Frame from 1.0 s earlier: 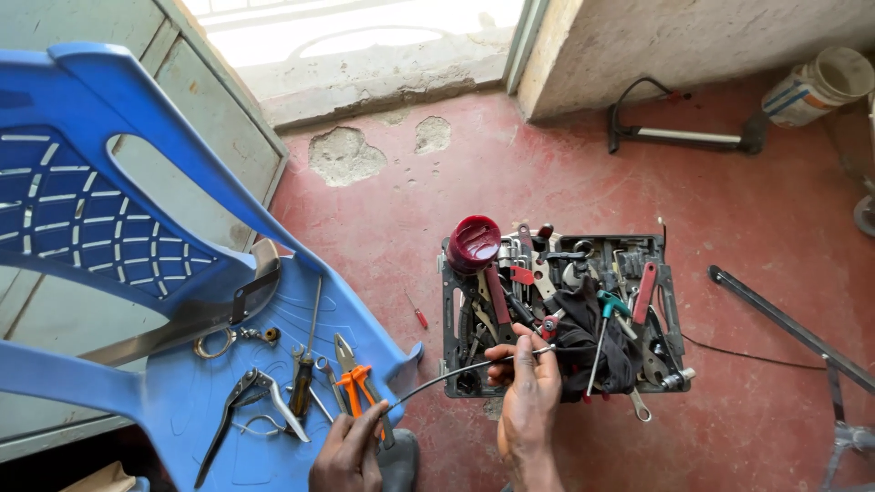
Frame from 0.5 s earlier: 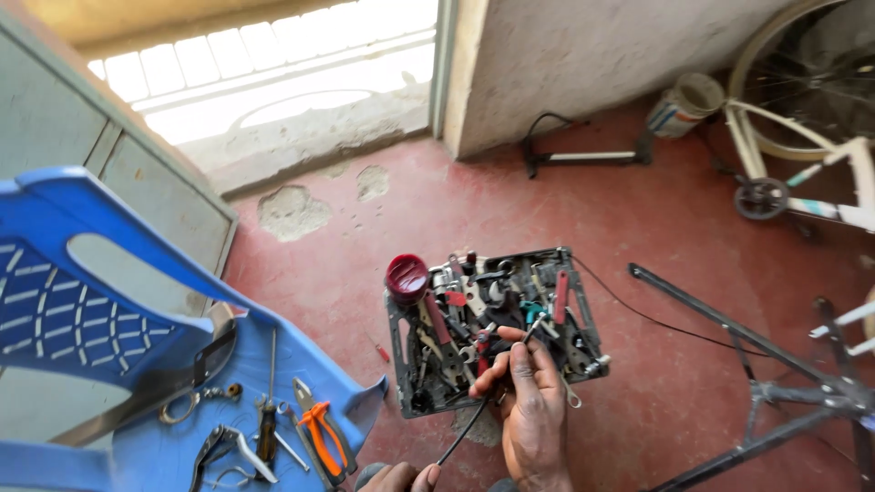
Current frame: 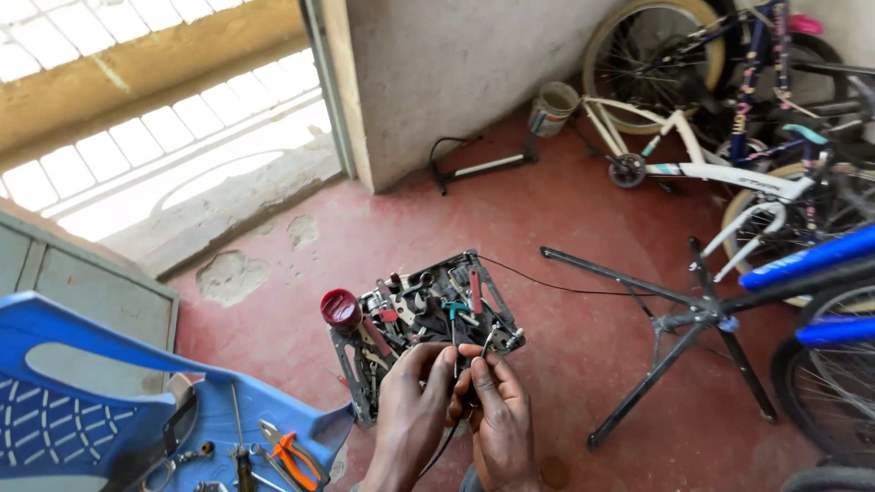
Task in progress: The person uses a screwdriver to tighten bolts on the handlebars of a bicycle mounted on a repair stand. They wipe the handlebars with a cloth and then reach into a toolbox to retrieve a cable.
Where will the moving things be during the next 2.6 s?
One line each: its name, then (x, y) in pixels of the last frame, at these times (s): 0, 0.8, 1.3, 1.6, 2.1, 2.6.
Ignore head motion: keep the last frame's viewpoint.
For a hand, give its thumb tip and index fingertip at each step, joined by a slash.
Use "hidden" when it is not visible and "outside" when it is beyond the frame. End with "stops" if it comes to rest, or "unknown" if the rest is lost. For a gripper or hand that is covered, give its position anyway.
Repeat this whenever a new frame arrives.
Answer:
bicycle cable with dark housing: (455, 424) (726, 392) outside outside (839, 416) (730, 415)
left hand: (450, 352)/(462, 366) (682, 245)/(711, 249) (656, 383)/(680, 446) (632, 319)/(645, 340) (753, 337)/(796, 406) (715, 259)/(749, 284)
right hand: (479, 360)/(463, 351) (739, 419)/(685, 384) outside unknown

